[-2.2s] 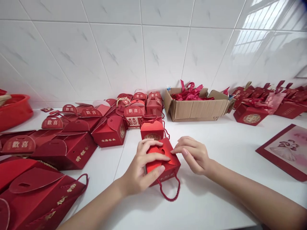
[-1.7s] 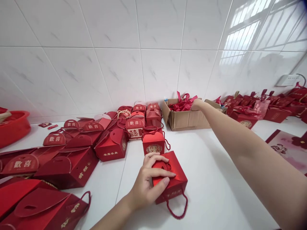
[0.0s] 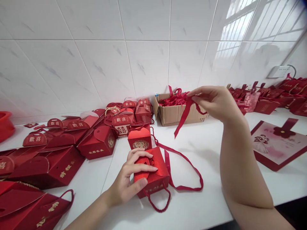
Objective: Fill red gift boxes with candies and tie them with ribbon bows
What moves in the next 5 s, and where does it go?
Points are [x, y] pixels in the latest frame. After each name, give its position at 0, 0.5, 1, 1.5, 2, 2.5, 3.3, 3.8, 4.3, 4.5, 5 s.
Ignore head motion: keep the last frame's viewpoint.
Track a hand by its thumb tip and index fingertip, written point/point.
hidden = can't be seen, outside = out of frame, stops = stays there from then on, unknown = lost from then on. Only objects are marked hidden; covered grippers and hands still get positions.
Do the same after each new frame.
red gift box with red cord handle: [152, 171] [151, 171] [153, 171] [154, 171] [154, 172] [154, 171] [153, 180] [155, 180] [154, 178] stops
red satin ribbon: [187, 109] [191, 139] [180, 137] [174, 154] [169, 156] [159, 152] [147, 165] [137, 170] [140, 168] [143, 165] [143, 165]
left hand: [148, 180]/[157, 171] [149, 178]/[157, 171] [148, 180]/[149, 156] [151, 188]/[153, 160] [150, 186]/[153, 164] [147, 189]/[141, 163] [137, 184]/[132, 162] [140, 201]/[133, 161] [130, 165]/[126, 179] [128, 163]/[128, 177] [92, 144]/[103, 151]
right hand: [192, 97]/[187, 97] [190, 131]/[187, 127] [170, 134]/[175, 137] [171, 151]/[180, 148] [164, 157]/[173, 154] [151, 158]/[149, 157] [138, 157]/[144, 163] [133, 164]/[138, 170] [134, 163]/[139, 167] [140, 150]/[143, 154] [177, 165]/[176, 178]

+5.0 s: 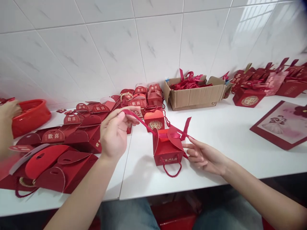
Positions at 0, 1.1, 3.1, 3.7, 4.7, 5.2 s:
red satin ribbon: [161, 134] [170, 135] [171, 105] [163, 100] [166, 137] [168, 140]
left hand: [124, 114]/[133, 119] [113, 83]/[106, 71] [166, 75]/[170, 42] [160, 95]/[167, 82] [102, 145]/[97, 151] [109, 142]/[107, 148]
right hand: [188, 139]/[187, 148] [186, 83]/[181, 88] [157, 62]/[163, 78] [168, 86]/[157, 96] [221, 125]/[224, 132] [237, 134]/[239, 140]

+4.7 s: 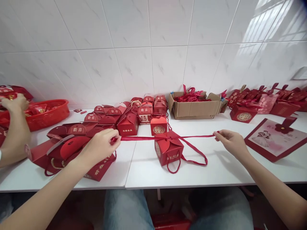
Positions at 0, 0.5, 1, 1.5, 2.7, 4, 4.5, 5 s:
red satin ribbon: [168, 137] [169, 140] [167, 142] [170, 145] [169, 137] [165, 134] [163, 138] [165, 140]
left hand: [119, 137]/[115, 142] [123, 137]/[121, 141] [147, 131]/[149, 127] [165, 145]/[161, 143] [165, 135]/[167, 131] [163, 132]/[161, 136] [164, 139]/[161, 138] [161, 141]/[161, 142]
right hand: [214, 133]/[217, 139] [225, 141]/[228, 146] [203, 140]/[202, 140] [181, 149]/[181, 151] [166, 142]/[167, 146] [166, 137]/[167, 135] [165, 139]/[163, 138] [168, 141]/[164, 144]

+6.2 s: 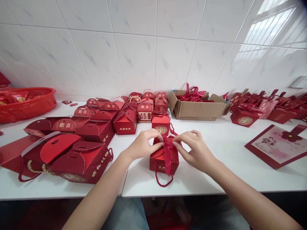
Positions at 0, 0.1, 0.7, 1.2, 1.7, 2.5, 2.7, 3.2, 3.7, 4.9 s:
red satin ribbon: [168, 144] [170, 145] [166, 144] [165, 147] [167, 146] [163, 151] [163, 149] [164, 143] [164, 146] [172, 144]
left hand: [164, 143]/[163, 145] [163, 143]/[163, 145] [161, 143]/[164, 144] [158, 141]/[161, 144] [158, 142]/[162, 143] [160, 136]/[163, 142] [159, 134]/[161, 138] [160, 138]/[160, 141] [167, 138]/[159, 139] [171, 146]/[156, 142]
right hand: [176, 144]/[174, 145] [180, 139]/[177, 141] [170, 140]/[166, 139] [180, 143]/[166, 145] [175, 147]/[166, 145] [177, 149]/[163, 152] [177, 150]/[163, 152] [177, 147]/[163, 145] [179, 150]/[163, 149] [178, 135]/[177, 136]

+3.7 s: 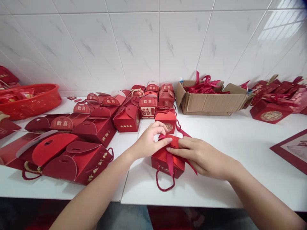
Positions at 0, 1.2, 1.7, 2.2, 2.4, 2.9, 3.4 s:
red gift box with red cord handle: [168, 158] [170, 158] [171, 158] [173, 159] [173, 159] [175, 157] [241, 122]
red satin ribbon: [168, 149] [178, 148] [180, 148] [181, 149] [180, 150] [179, 151] [245, 113]
left hand: [171, 139]/[162, 140] [177, 150]/[159, 145] [178, 144]/[158, 142] [178, 146]/[159, 144] [177, 144]/[160, 146] [158, 124]/[166, 128] [158, 123]/[154, 119]
right hand: [187, 155]/[167, 152] [185, 136]/[185, 137] [183, 135]/[185, 135] [185, 134]/[189, 133] [196, 143]/[186, 127] [194, 167]/[178, 124] [236, 114]/[279, 105]

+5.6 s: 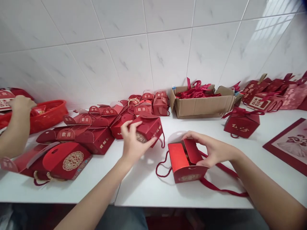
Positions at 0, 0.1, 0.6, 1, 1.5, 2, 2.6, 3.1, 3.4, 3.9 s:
red gift box with gold emblem: [187, 162] [186, 162] [186, 162] [186, 162] [192, 146] [200, 128] [203, 125] [198, 129] stops
dark red gift box with gold lettering: [148, 129] [159, 123] [159, 117] stops
red gift box with gold cord handle: [62, 161] [62, 161] [62, 161] [64, 176] [67, 197] [126, 172] [165, 124] [161, 129] stops
red double-happiness gift box: [22, 161] [22, 161] [22, 161] [22, 161] [22, 161] [22, 161] [22, 161] [22, 161] [22, 161] [51, 183]
left hand: [154, 138]/[142, 124] [165, 130]/[153, 117] [136, 136]/[116, 111] unknown
right hand: [196, 166]/[182, 144] [197, 166]/[182, 145] [195, 166]/[180, 143] [192, 159]/[183, 140] [196, 144]/[191, 130] [201, 123]/[207, 114] [210, 119]/[214, 112] [182, 150]/[189, 130] [100, 196]/[116, 148] unknown

